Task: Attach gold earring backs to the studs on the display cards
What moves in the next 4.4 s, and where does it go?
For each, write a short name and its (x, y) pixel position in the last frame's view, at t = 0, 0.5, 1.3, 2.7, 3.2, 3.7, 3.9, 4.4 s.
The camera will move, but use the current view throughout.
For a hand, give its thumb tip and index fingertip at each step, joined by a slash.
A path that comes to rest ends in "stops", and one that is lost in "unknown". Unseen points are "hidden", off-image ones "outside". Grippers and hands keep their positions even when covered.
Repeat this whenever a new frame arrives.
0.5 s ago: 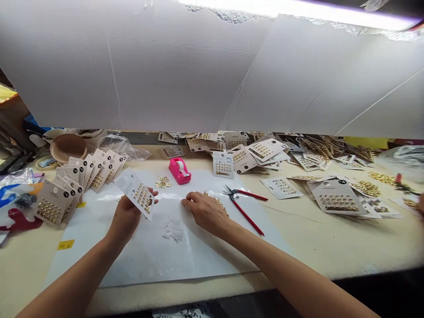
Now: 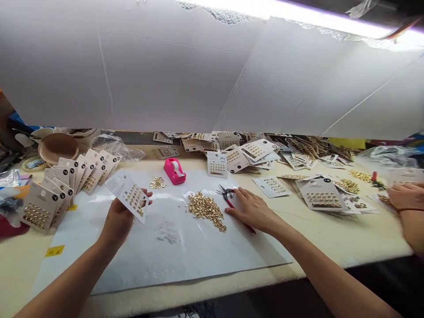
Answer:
red-handled pliers: (235, 201) (227, 197) (201, 206) (223, 264) (224, 273) (225, 284) (220, 237) (203, 219)
left hand: (146, 200)/(144, 191) (150, 203)/(149, 195) (153, 204)/(151, 196) (150, 201)/(150, 193) stops
right hand: (225, 207)/(233, 191) (227, 198)/(218, 190) (203, 211)/(194, 196) (226, 245)/(220, 249) unknown

